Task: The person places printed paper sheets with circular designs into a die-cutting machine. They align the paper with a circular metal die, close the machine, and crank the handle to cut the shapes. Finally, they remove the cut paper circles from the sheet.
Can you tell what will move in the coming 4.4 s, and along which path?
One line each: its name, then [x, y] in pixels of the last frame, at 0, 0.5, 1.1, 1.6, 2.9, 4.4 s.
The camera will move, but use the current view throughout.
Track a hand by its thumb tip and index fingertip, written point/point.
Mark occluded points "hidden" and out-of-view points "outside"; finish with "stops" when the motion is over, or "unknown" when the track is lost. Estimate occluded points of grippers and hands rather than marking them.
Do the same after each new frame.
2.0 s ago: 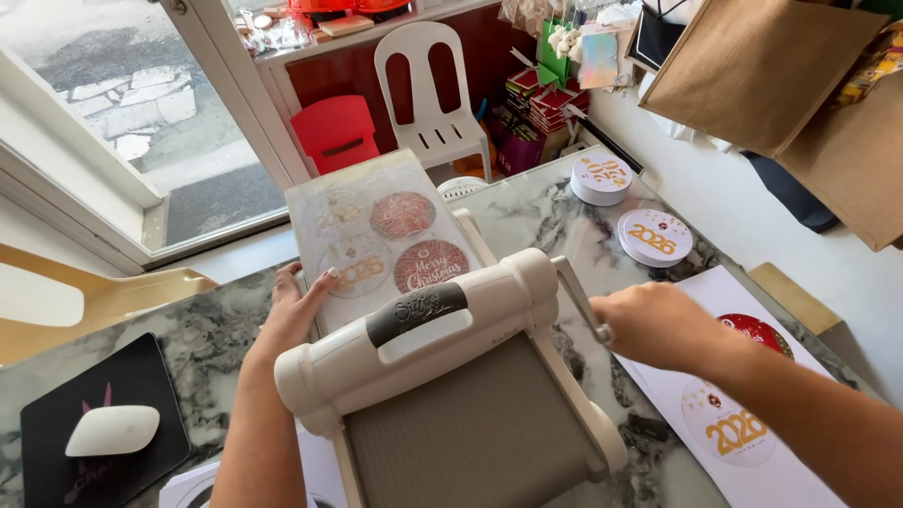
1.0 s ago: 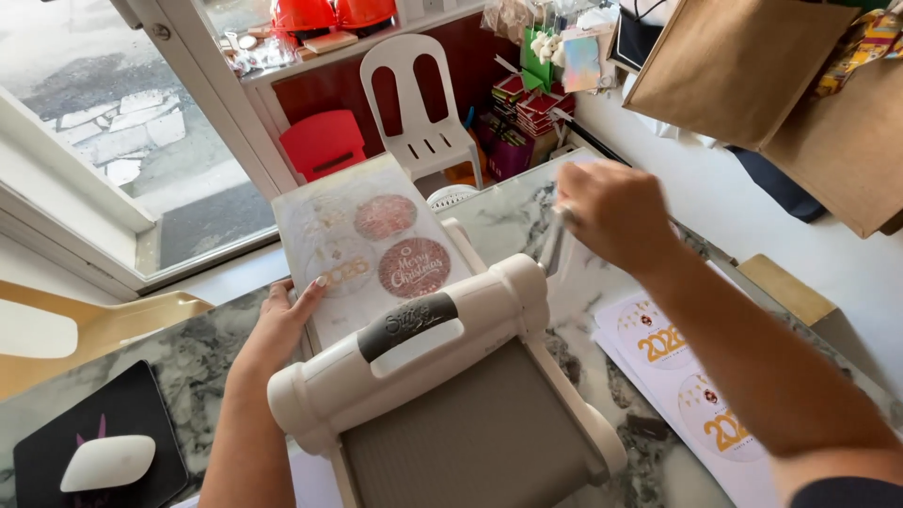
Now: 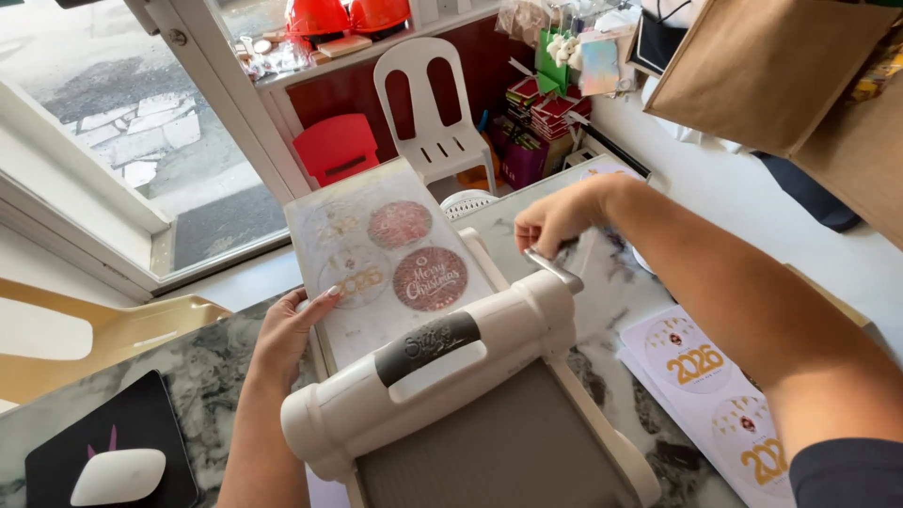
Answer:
die-cutter crank handle: [540, 260] [563, 281] [591, 308] stops
clear plastic cover plate: [384, 257] [385, 253] [348, 215] outside outside [777, 430]
scratched yellowish base plate: [387, 267] [391, 263] [359, 223] outside outside outside
white sheet with four circles: [382, 253] [383, 244] [341, 158] outside outside outside
left hand: [341, 289]/[329, 288] [344, 271]/[337, 275] [230, 205]/[233, 205] outside outside [44, 492]/outside
right hand: [549, 262]/[524, 254] [422, 215]/[442, 230] [424, 131]/[431, 150] outside outside [843, 392]/[799, 357]

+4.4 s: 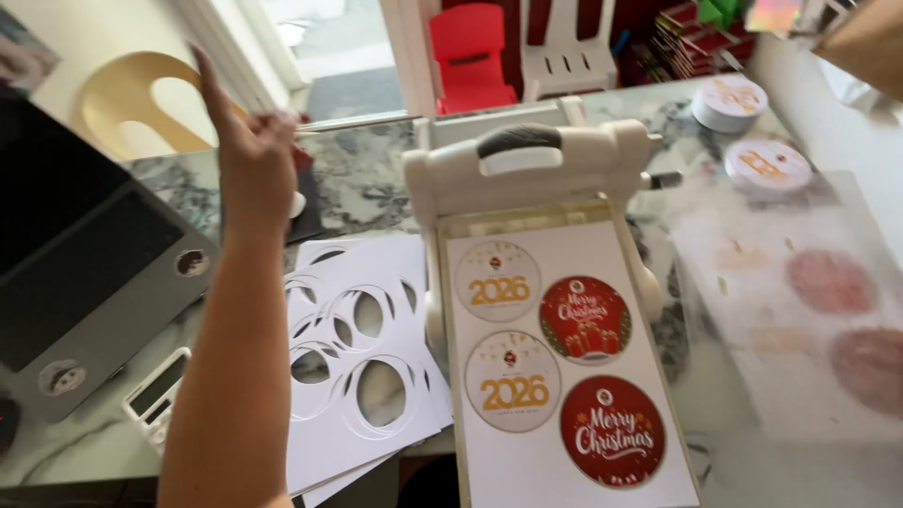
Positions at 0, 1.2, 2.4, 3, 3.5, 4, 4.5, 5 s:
clear plastic cover plate: [797, 317] [772, 318] [784, 328] stops
white sheet with four circles: [550, 356] [550, 356] [550, 356] [556, 351] [559, 349] [555, 331] [564, 340] [536, 325]
bunch of printed paper circles: hidden hidden [502, 277] [532, 385] [541, 370] [606, 311] [608, 322] [633, 419]
circular metal die: hidden hidden [502, 277] [533, 386] [543, 370] [609, 310] [611, 323] [635, 423]
left hand: [288, 121]/[207, 61] [117, 0]/outside [487, 248]/[460, 233] [479, 338]/[475, 316] [477, 357]/[505, 370] [474, 304]/[506, 316] [475, 302]/[536, 289] [428, 313]/[513, 280]
right hand: [880, 303]/[853, 275] [809, 311]/[817, 266] [524, 308]/[535, 237] [561, 369]/[555, 356] [583, 351]/[580, 345] [642, 300]/[636, 276] [634, 315]/[637, 305] [658, 402]/[637, 362]

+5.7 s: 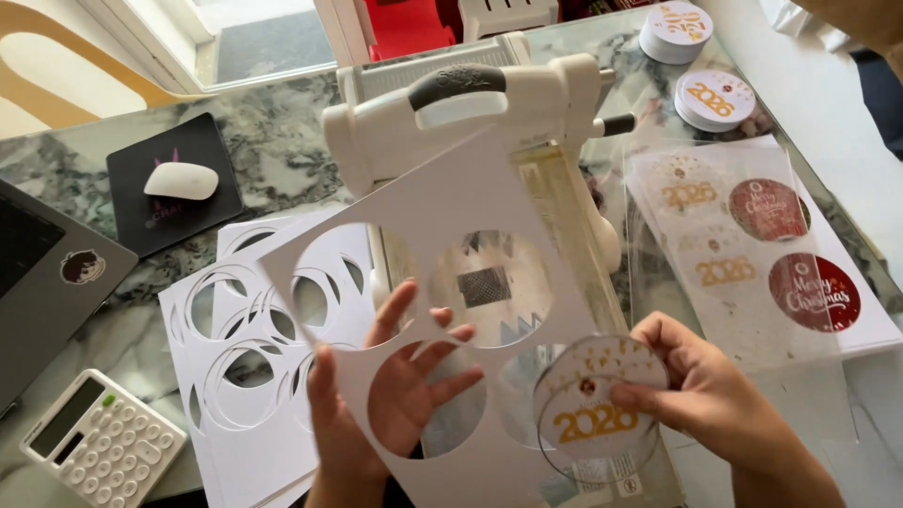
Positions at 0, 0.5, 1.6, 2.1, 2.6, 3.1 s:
white sheet with four circles: [444, 339] [322, 348] [292, 351] stops
bunch of printed paper circles: [601, 399] [597, 327] [533, 324] [511, 324] [504, 340] [517, 355]
circular metal die: [600, 416] [602, 325] [548, 320] [561, 354] [564, 372] [528, 391]
left hand: [323, 348]/[413, 287] [237, 346]/[236, 322] [478, 344]/[478, 308] [482, 350]/[473, 304] [509, 361]/[505, 342] [485, 335]/[517, 322]
right hand: [620, 394]/[636, 367] [643, 309]/[642, 292] [598, 315]/[592, 293] [580, 326]/[607, 343] [552, 338]/[558, 330] [535, 331]/[532, 327]

